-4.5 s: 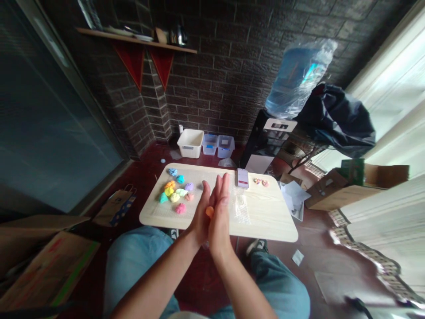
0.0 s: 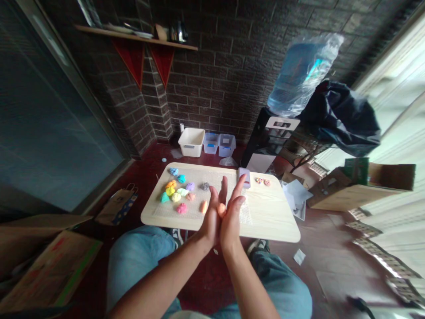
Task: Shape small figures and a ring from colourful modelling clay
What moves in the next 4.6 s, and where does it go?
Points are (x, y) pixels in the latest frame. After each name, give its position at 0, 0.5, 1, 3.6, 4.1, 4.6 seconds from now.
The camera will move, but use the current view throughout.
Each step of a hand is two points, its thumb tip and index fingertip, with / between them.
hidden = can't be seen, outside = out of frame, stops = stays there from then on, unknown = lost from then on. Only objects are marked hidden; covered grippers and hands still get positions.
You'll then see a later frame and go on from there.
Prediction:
long orange clay roll: (221, 209) (226, 202) (218, 204) (217, 193) (229, 194) (222, 201)
left hand: (208, 192)/(218, 184) (211, 183)/(227, 179) (215, 184)/(228, 179) (213, 172)/(226, 166) (220, 175)/(230, 169) (222, 187)/(232, 180)

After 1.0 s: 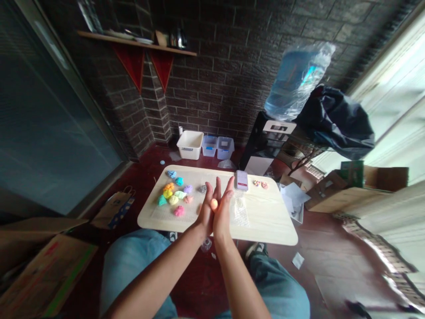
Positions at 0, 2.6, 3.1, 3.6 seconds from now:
long orange clay roll: (214, 205) (213, 194) (225, 195) (218, 202)
left hand: (211, 185)/(224, 180) (209, 174)/(222, 167) (217, 176)/(226, 170) (218, 188)/(228, 182)
right hand: (233, 187)/(234, 172) (228, 176)/(228, 169) (237, 176)/(236, 169) (242, 175)/(242, 170)

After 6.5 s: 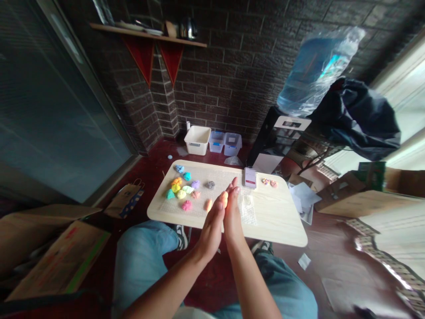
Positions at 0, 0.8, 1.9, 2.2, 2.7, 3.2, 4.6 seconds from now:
long orange clay roll: (224, 198) (231, 212) (230, 211) (237, 217) (212, 206) (212, 200) (222, 209)
left hand: (222, 201)/(229, 189) (217, 187)/(239, 182) (220, 188)/(233, 178) (229, 202)/(246, 190) (202, 189)/(211, 188) (196, 190)/(200, 185) (197, 206)/(198, 195)
right hand: (237, 187)/(236, 178) (248, 187)/(243, 172) (244, 190)/(247, 176) (262, 186)/(259, 174) (248, 191)/(237, 185) (228, 204)/(227, 204) (240, 222)/(244, 211)

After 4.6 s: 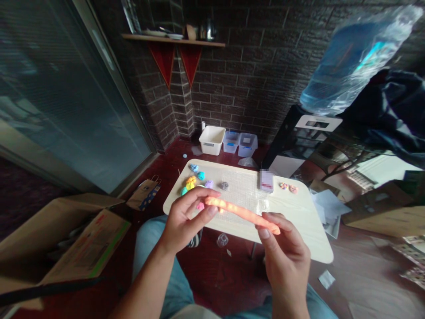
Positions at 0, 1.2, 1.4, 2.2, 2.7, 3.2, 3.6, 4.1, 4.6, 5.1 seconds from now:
long orange clay roll: (242, 213) (243, 216) (238, 213) (239, 219) (238, 219) (236, 220) (235, 223) stops
left hand: (216, 207)/(216, 196) (216, 211)/(218, 205) (213, 210)/(215, 201) (239, 226)/(247, 216) (237, 224)/(245, 217) (238, 227)/(245, 217) (242, 229)/(249, 226) (244, 229)/(250, 227) (239, 228)/(250, 223) (241, 228)/(251, 223)
right hand: (260, 229)/(265, 218) (259, 233)/(264, 222) (260, 231)/(270, 217) (255, 234)/(258, 222) (259, 232)/(260, 226) (256, 231)/(253, 223) (253, 234)/(250, 226) (251, 232)/(250, 228) (253, 233)/(251, 226) (250, 233)/(250, 224)

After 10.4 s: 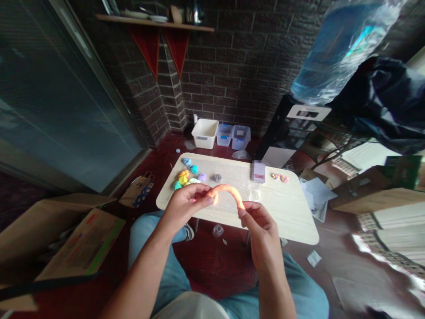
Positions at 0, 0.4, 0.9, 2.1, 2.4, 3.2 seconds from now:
long orange clay roll: (228, 188) (228, 187) (226, 191) (226, 194) stops
left hand: (216, 197)/(213, 191) (220, 207)/(220, 200) (225, 215)/(217, 208) (222, 221)/(214, 217) (220, 218)/(216, 213) (212, 197)/(213, 197)
right hand: (240, 208)/(241, 206) (242, 207)/(243, 198) (238, 208)/(236, 203) (237, 216)/(235, 213) (237, 215)/(235, 208) (229, 217)/(228, 209)

